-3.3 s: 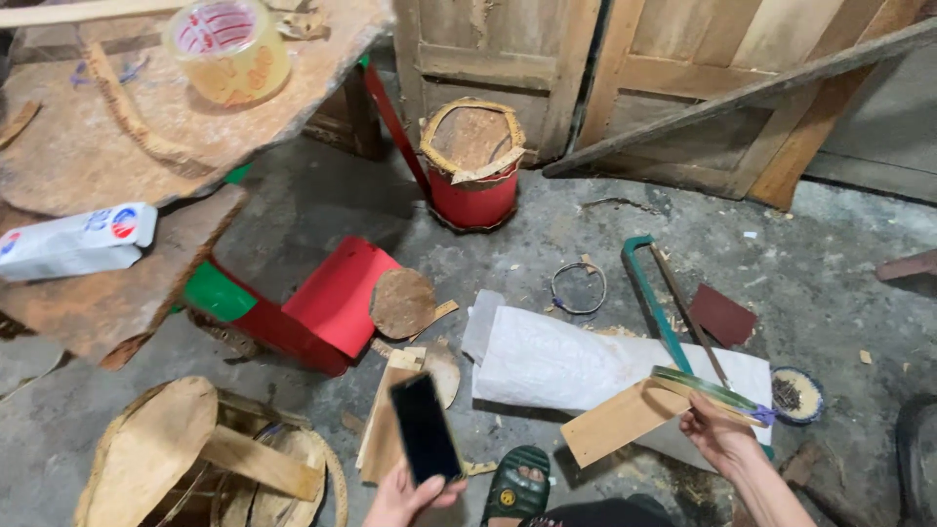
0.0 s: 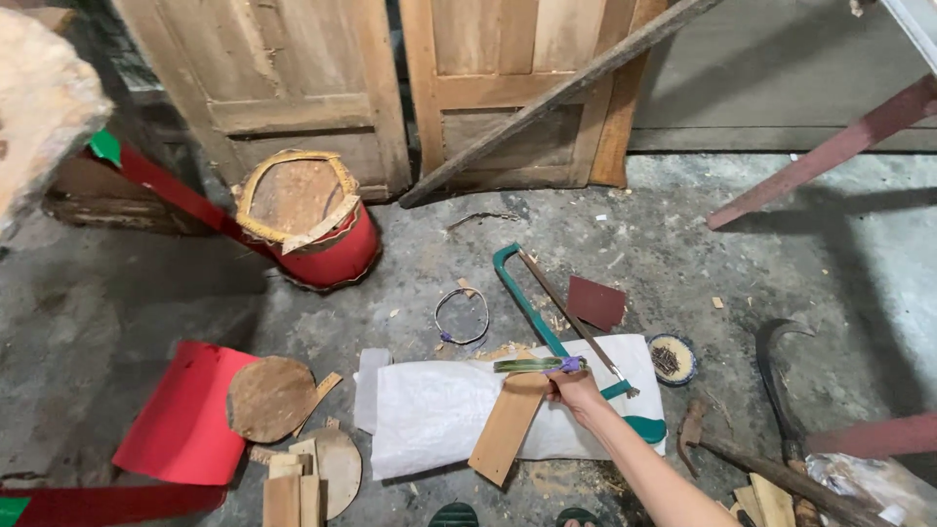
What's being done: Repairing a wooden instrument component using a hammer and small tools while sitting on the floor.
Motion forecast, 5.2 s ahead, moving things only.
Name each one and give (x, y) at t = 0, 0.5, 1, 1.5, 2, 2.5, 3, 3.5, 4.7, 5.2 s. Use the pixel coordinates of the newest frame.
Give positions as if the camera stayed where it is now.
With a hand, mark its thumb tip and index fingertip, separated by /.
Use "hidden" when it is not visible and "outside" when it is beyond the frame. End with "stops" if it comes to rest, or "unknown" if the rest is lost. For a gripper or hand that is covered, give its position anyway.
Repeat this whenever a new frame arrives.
flat wooden plank: (508, 429) (498, 429) (494, 422) (487, 415) (503, 434) stops
green bamboo hoop with purple tie: (539, 366) (510, 366) (520, 363) (535, 346) (511, 364) (510, 372) (503, 374) stops
right hand: (542, 370)/(547, 378) (522, 363)/(504, 356) (536, 371)/(532, 366) (533, 367)/(529, 364) (523, 373)/(518, 370) (526, 372)/(521, 377) (525, 383)/(522, 373) stops

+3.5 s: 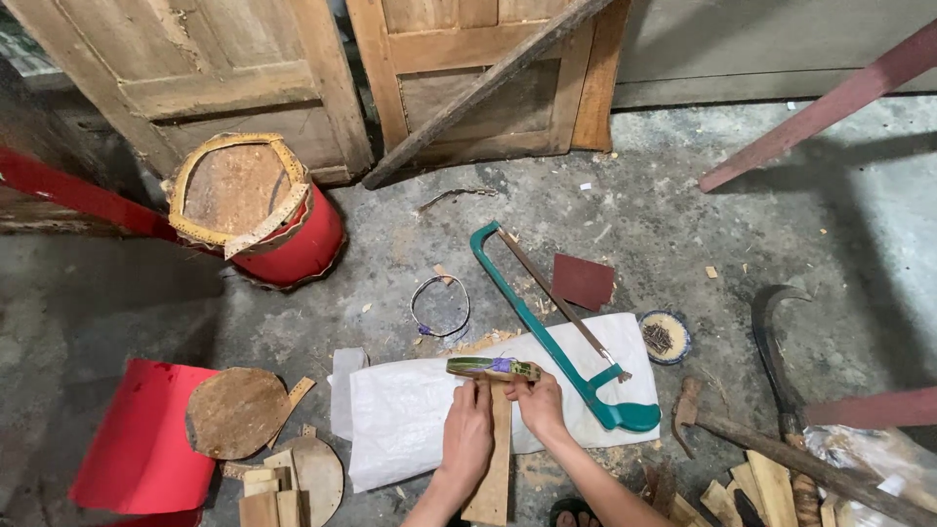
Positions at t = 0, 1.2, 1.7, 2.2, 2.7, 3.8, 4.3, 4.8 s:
flat wooden plank: (495, 451) (499, 455) (499, 452) (503, 455) (511, 443) (507, 434) (508, 440) (504, 444)
left hand: (478, 415)/(483, 376) (511, 418)/(488, 381) stops
right hand: (519, 375)/(511, 376) (520, 380)/(512, 374) (518, 381)/(510, 373) (511, 381)/(506, 370) (626, 355)/(619, 338) (670, 334)/(663, 337) (653, 344)/(654, 345) (660, 342)/(665, 342)

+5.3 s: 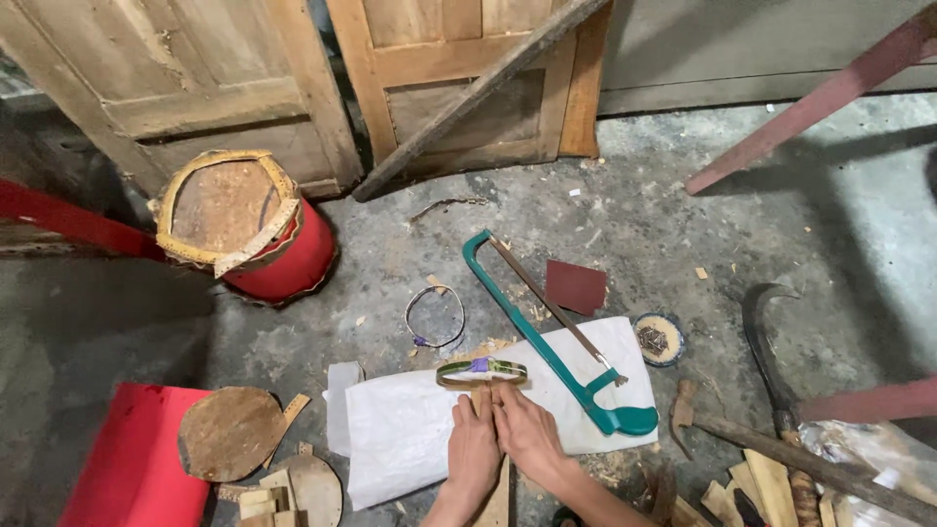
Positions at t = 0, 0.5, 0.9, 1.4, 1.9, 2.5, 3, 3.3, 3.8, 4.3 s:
left hand: (492, 420)/(483, 386) (505, 426)/(480, 384) (500, 424)/(479, 384) (481, 412)/(483, 399) (492, 413)/(494, 408) (471, 392)/(473, 396) (482, 384)/(485, 382) (484, 386)/(487, 380) stops
right hand: (497, 407)/(496, 399) (501, 406)/(497, 392) (499, 414)/(499, 404) (502, 415)/(497, 393) (501, 411)/(500, 396) (501, 416)/(500, 400) (523, 424)/(505, 400) (524, 431)/(504, 401) (525, 433)/(504, 402) (521, 425)/(505, 405)

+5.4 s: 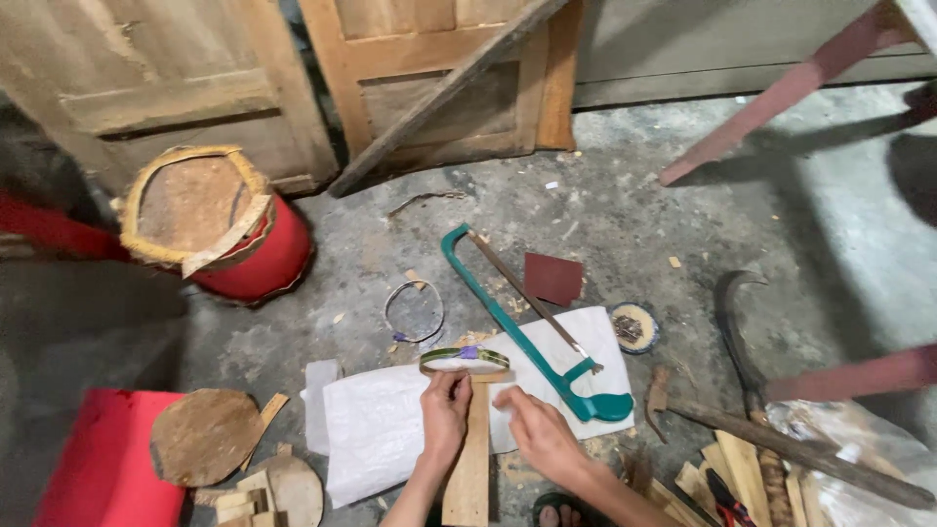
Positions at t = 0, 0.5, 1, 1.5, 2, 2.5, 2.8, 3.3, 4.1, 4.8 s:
wooden-handled claw hammer: (757, 436) (783, 440) (756, 428) (685, 462) (517, 443) (501, 436) stops
right hand: (517, 417)/(499, 408) (714, 438)/(715, 408) (722, 434)/(715, 408) (669, 463)/(662, 470) (510, 447)/(521, 410) (493, 434)/(503, 391) stops

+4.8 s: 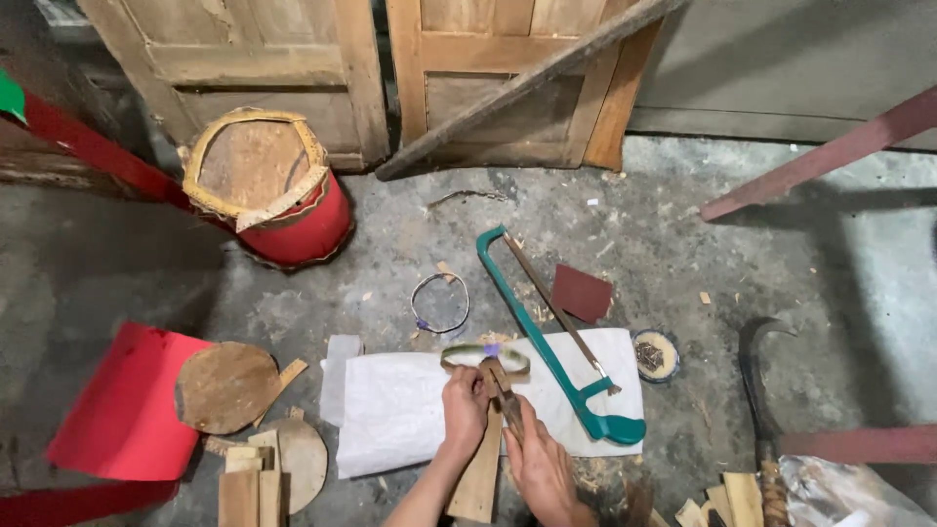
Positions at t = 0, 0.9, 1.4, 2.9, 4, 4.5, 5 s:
flat wooden plank: (482, 454) (482, 454) (482, 454) (487, 451) (445, 422) (428, 415) (428, 417)
green bamboo hoop with purple tie: (485, 360) (481, 357) (478, 369) (480, 365) (494, 366) (497, 376) (497, 376)
wooden-handled claw hammer: (521, 436) (521, 431) (586, 495) (661, 445) (705, 504) stops
left hand: (485, 388)/(484, 386) (486, 378)/(484, 385) (482, 383)/(485, 376) (487, 386)/(491, 370) (489, 423)/(495, 382) (480, 419)/(484, 390) (486, 413)/(487, 387)
right hand: (505, 433)/(517, 394) (506, 430)/(517, 390) (575, 499)/(587, 461) (651, 436)/(675, 405) (512, 393)/(515, 360) (507, 419)/(499, 415) (509, 416)/(501, 412)

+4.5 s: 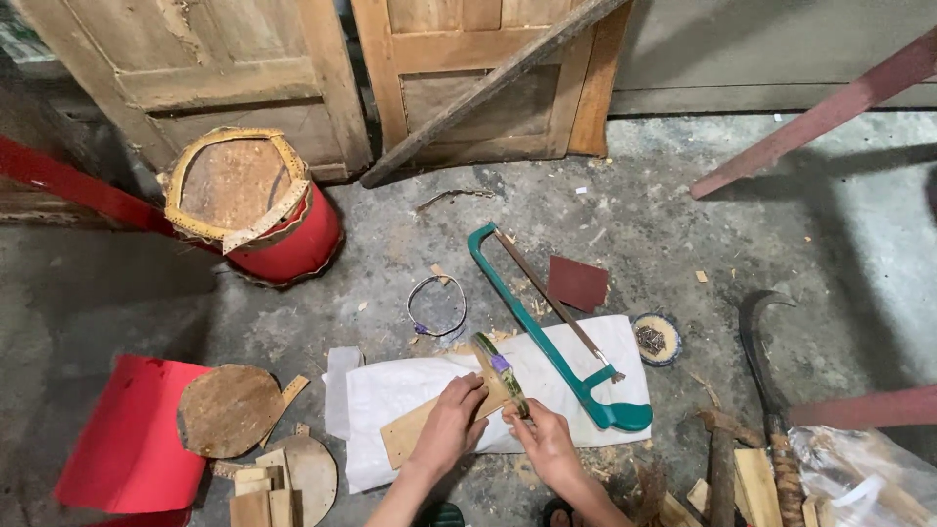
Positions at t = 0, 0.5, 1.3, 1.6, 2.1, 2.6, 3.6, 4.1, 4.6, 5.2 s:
green bamboo hoop with purple tie: (499, 375) (499, 375) (487, 385) (494, 378) (477, 391) stops
left hand: (485, 420)/(487, 390) (491, 413)/(490, 387) (487, 416)/(489, 394) (491, 413)/(489, 395) (482, 426)/(488, 400) (487, 415)/(487, 407) (483, 317)/(485, 318) (480, 310)/(487, 305) (422, 388)/(436, 383) (492, 378)/(503, 372)
right hand: (513, 417)/(505, 413) (514, 414)/(506, 411) (509, 435)/(496, 402) (509, 423)/(503, 389) (509, 434)/(498, 427) (504, 431)/(505, 389) (515, 415)/(507, 393) (512, 416)/(503, 399) (499, 429)/(502, 387) (499, 433)/(504, 391)

